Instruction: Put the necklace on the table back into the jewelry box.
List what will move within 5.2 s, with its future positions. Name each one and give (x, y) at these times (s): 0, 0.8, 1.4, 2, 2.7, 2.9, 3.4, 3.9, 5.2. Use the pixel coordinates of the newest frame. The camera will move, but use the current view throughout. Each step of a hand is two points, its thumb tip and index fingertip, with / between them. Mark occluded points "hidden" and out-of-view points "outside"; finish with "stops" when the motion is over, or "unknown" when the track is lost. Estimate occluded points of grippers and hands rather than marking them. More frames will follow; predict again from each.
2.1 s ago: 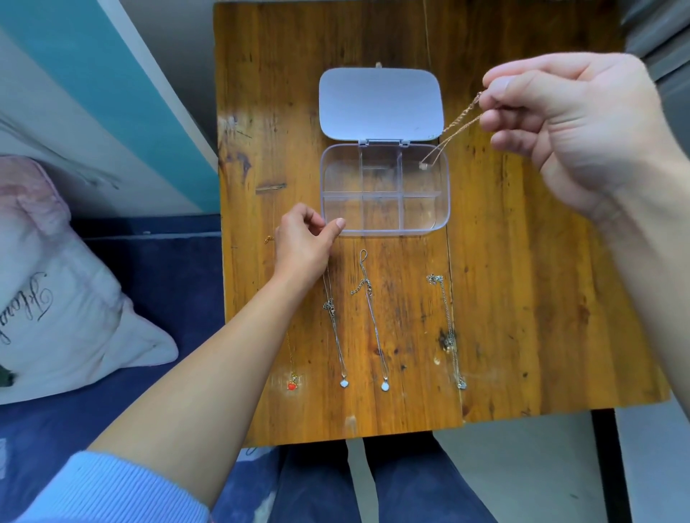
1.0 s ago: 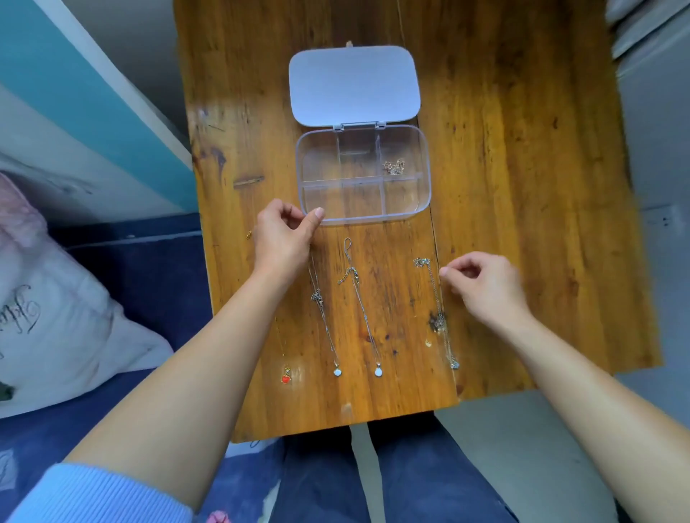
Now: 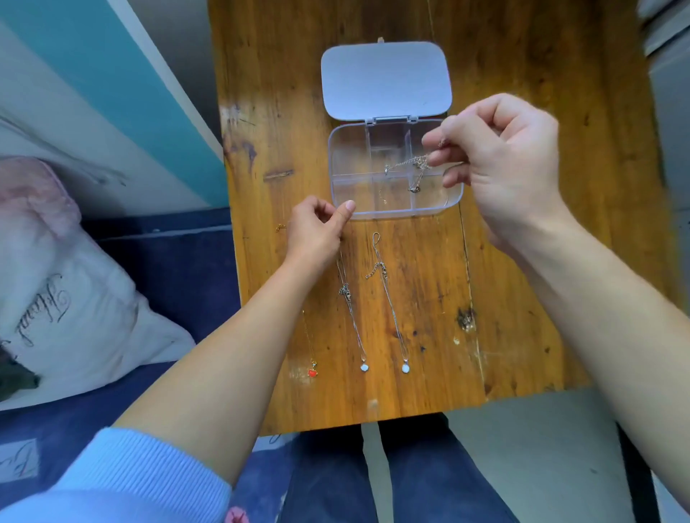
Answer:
silver chain necklace: (415, 167) (352, 151) (350, 160) stops
silver necklace with round pendant: (390, 301) (390, 301) (390, 301) (396, 291) (426, 157) (423, 144) (392, 192) (390, 197) (390, 197)
silver necklace with white pendant: (350, 307) (350, 307) (350, 307) (348, 303) (351, 307) (351, 306) (350, 306) (345, 230) (348, 201)
left hand: (351, 201)/(335, 215) (350, 200)/(336, 217) (339, 273)/(314, 232) (345, 282)/(329, 280) (344, 291)/(334, 291) (346, 290)/(336, 290) (346, 292)/(336, 292) (342, 239)/(340, 249) (339, 189)/(332, 189)
right hand: (447, 123)/(448, 130) (359, 128)/(358, 122) (380, 289)/(397, 282) (399, 275)/(402, 283) (468, 84)/(454, 77) (464, 82)/(450, 72) (411, 185)/(400, 180) (449, 183)/(471, 154) (455, 180)/(457, 162)

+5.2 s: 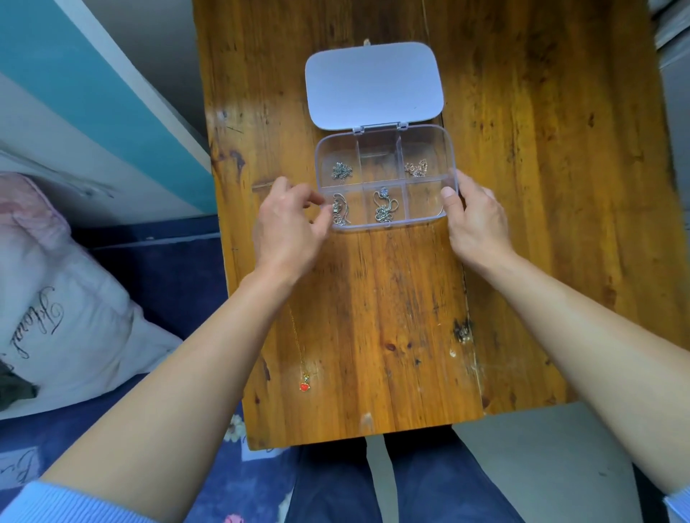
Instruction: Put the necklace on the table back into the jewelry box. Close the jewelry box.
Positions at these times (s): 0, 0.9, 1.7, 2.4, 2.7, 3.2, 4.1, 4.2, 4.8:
gold necklace with red pendant: (295, 329) (262, 323) (514, 273) (686, 220) (677, 220) (637, 214) stops
clear jewelry box with white lid: (382, 145) (382, 145) (382, 145) (382, 145) (382, 145) (382, 145) (382, 132) (384, 125) (389, 175)
left hand: (327, 200)/(321, 199) (272, 246)/(263, 256) (447, 197)/(452, 187) (634, 139)/(641, 138) (635, 140)/(635, 137) (484, 102)/(467, 103) (318, 194)/(319, 193) (318, 193)/(318, 193) (315, 188)/(336, 200)
right hand: (449, 187)/(452, 168) (304, 365)/(311, 370) (515, 323)/(522, 319) (637, 289)/(651, 297) (653, 287)/(666, 305) (631, 154)/(627, 178) (438, 81)/(434, 67) (446, 78)/(442, 65) (469, 170)/(458, 150)

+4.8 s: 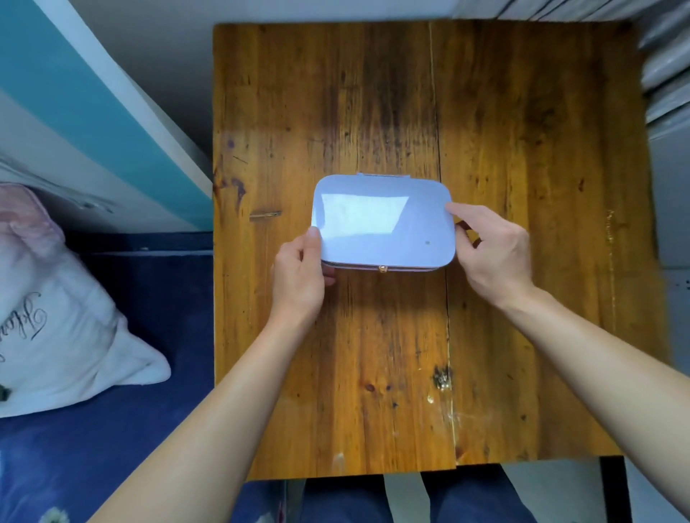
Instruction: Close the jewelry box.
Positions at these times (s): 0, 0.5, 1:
left hand: (309, 228)/(329, 239) (332, 254)/(314, 232) (338, 253)/(315, 227)
right hand: (459, 225)/(451, 205) (429, 242)/(448, 205) (426, 247)/(447, 204)

